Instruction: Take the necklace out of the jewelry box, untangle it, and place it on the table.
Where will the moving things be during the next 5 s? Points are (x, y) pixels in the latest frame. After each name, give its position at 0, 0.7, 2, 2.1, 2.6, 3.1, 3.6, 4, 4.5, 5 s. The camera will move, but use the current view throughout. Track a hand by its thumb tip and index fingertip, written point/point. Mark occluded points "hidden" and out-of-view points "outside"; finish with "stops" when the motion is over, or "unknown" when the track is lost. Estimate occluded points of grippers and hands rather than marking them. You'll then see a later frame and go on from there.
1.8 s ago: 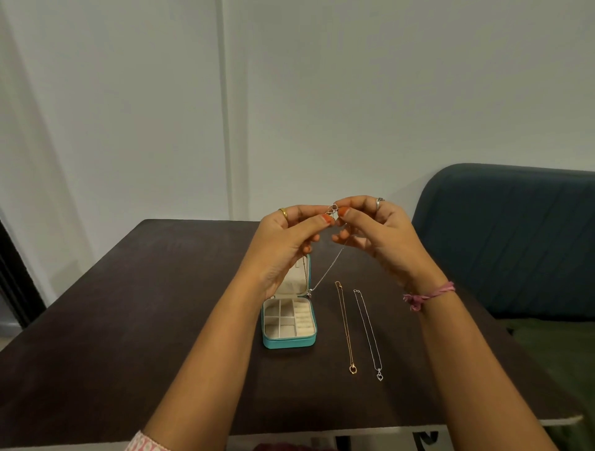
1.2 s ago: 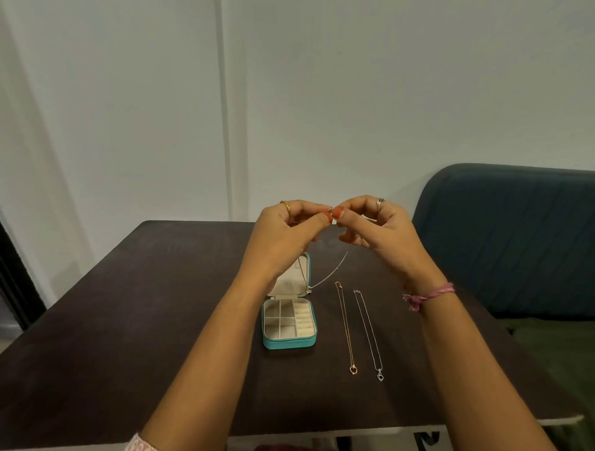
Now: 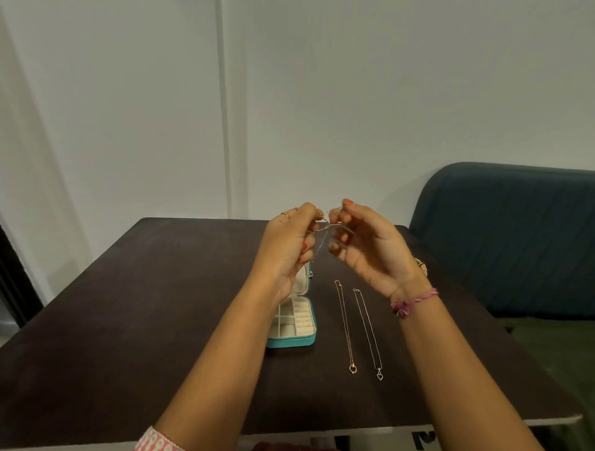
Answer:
silver pendant necklace: (327, 232) (344, 240) (319, 239) (319, 237) (314, 236) (313, 239) (317, 245) (311, 244) (318, 247) (325, 239)
left hand: (316, 214)/(322, 220) (337, 224)/(333, 232) (305, 226)/(308, 226) (308, 228)/(311, 225) (302, 229)/(305, 227) (289, 224)/(292, 222) (296, 225)/(301, 220) (299, 223)/(304, 220) (305, 223)/(309, 221) (306, 229)/(311, 224)
right hand: (340, 204)/(343, 215) (359, 216)/(333, 201) (348, 213)/(331, 198) (341, 216)/(329, 197) (347, 215)/(334, 206) (348, 215)/(330, 211) (335, 222)/(320, 212) (321, 233)/(316, 234) (321, 239)/(318, 241) (329, 231)/(323, 231)

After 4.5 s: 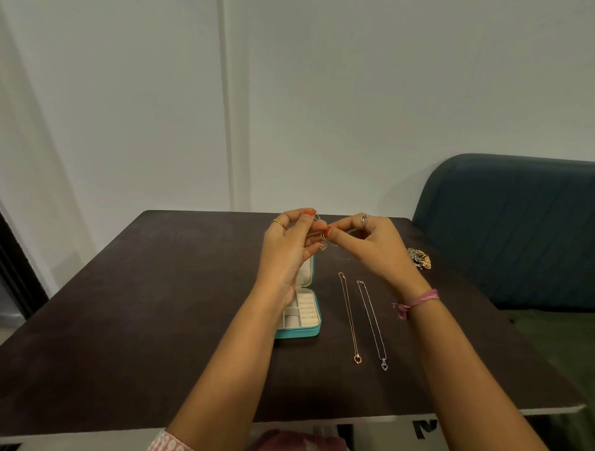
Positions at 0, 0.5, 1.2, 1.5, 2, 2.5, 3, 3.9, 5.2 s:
silver pendant necklace: (324, 237) (331, 229) (334, 244) (337, 245) (352, 238) (361, 241) (355, 244) (357, 248) (351, 263)
left hand: (311, 213)/(315, 211) (312, 219)/(317, 215) (322, 238)/(315, 213) (327, 242)/(320, 212) (346, 259)/(347, 238) (359, 251)/(362, 241) (351, 241)/(349, 234) (345, 251)/(349, 242) (344, 242)/(343, 238)
right hand: (327, 229)/(324, 231) (336, 221)/(329, 221) (348, 245)/(343, 228) (347, 245)/(349, 252) (373, 202)/(348, 191) (369, 207)/(343, 194) (375, 215)/(372, 229) (372, 214)/(357, 214) (352, 239)/(344, 233)

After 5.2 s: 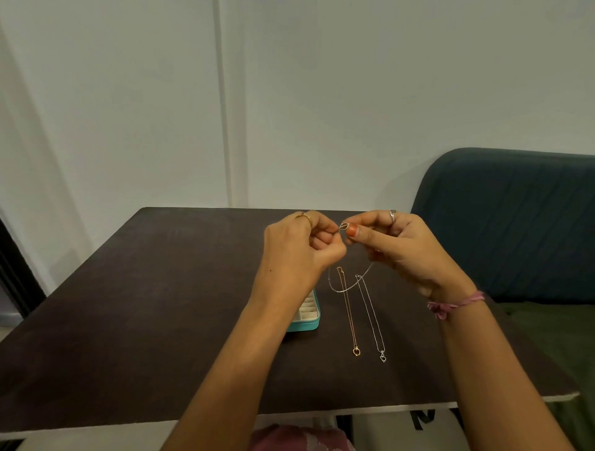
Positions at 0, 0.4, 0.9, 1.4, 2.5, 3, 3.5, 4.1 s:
silver pendant necklace: (349, 256) (349, 255) (353, 255) (347, 257) (340, 255) (337, 261) (334, 259) (321, 249)
left hand: (341, 234)/(340, 230) (343, 234)/(341, 228) (343, 230)/(340, 229) (344, 231)/(337, 226) (324, 224)/(334, 225) (330, 227)/(339, 230) (331, 228)/(335, 226) (324, 232)/(328, 231)
right hand: (349, 231)/(341, 226) (350, 230)/(346, 225) (348, 225)/(343, 229) (344, 225)/(341, 231) (342, 226)/(338, 233) (339, 223)/(337, 231) (345, 226)/(339, 215) (342, 229)/(339, 232)

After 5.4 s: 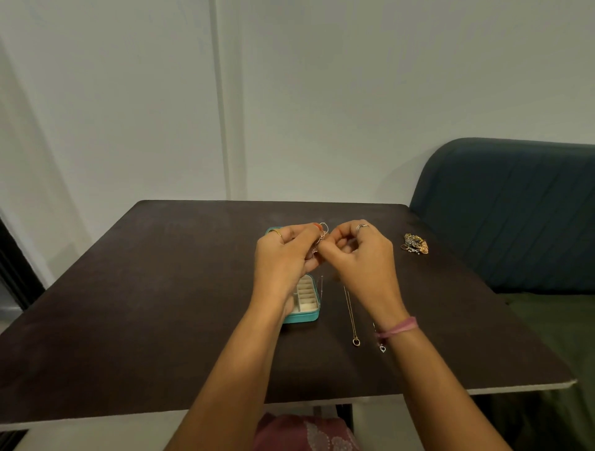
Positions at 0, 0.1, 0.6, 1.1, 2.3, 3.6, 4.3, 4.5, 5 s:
silver pendant necklace: (322, 251) (320, 255) (319, 259) (326, 252) (338, 253) (340, 249) (338, 259) (339, 248) (345, 249)
left hand: (319, 230)/(325, 231) (317, 229)/(322, 229) (315, 230)/(320, 230) (309, 233)/(315, 234) (300, 235)/(308, 217) (295, 211)/(299, 237) (351, 182)/(364, 195) (365, 195)/(366, 202) (371, 189)/(359, 198)
right hand: (322, 240)/(328, 245) (324, 241)/(325, 241) (325, 239)/(320, 245) (342, 229)/(339, 233) (364, 239)/(360, 193) (369, 239)/(362, 215) (350, 264)/(342, 251) (357, 237)/(355, 211) (318, 260)/(322, 249)

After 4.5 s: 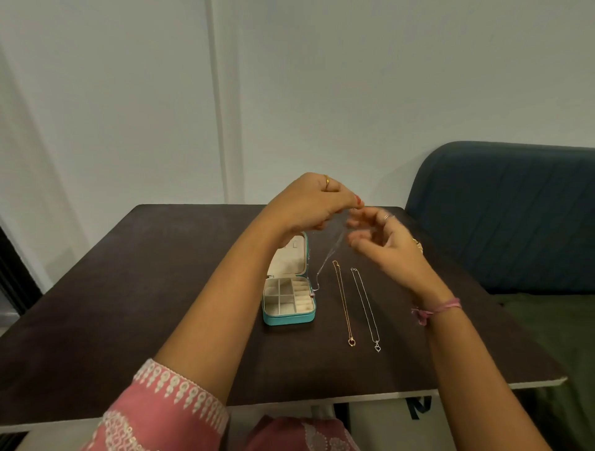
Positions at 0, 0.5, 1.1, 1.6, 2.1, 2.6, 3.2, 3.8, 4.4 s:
silver pendant necklace: (333, 250) (338, 252) (319, 267) (339, 276) (340, 253) (345, 260) (362, 257) (378, 211) (382, 207)
left hand: (357, 199)/(358, 206) (363, 192)/(351, 202) (364, 167)/(361, 208) (360, 219)/(346, 198) (353, 199)/(350, 190) (357, 190)/(360, 185) (346, 190)/(350, 174) (348, 252)/(355, 238) (365, 277)/(365, 260)
right hand: (350, 239)/(348, 214) (311, 261)/(316, 251) (327, 213)/(319, 220) (336, 201)/(332, 210) (364, 186)/(345, 206) (359, 194)/(345, 192) (360, 179)/(350, 181) (378, 125)/(366, 135) (375, 108)/(367, 119)

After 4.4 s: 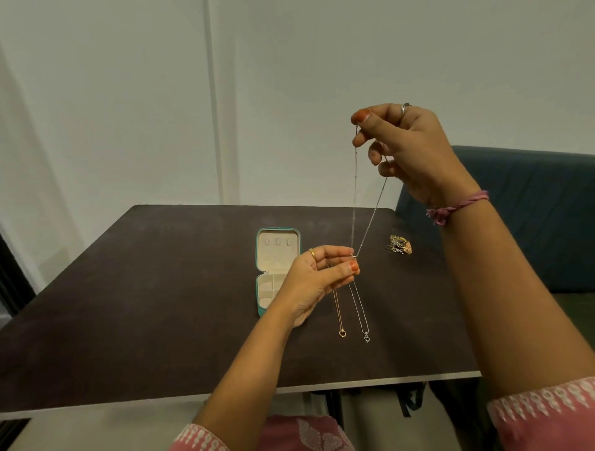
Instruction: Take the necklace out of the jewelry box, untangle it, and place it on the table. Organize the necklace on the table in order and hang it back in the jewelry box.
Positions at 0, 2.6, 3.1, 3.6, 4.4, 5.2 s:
silver pendant necklace: (364, 197) (379, 298) stops
gold pendant necklace: (337, 304) (337, 304) (337, 304) (335, 297) (336, 264) (314, 211)
left hand: (353, 267)/(353, 251) (413, 392)/(407, 368) (333, 323)/(341, 309) (308, 297)/(316, 286) (314, 213)/(321, 220) (273, 166)/(285, 175)
right hand: (360, 111)/(353, 120) (366, 269)/(361, 266) (366, 256)/(361, 254) (326, 255)/(336, 258) (324, 220)/(325, 231) (332, 181)/(328, 186)

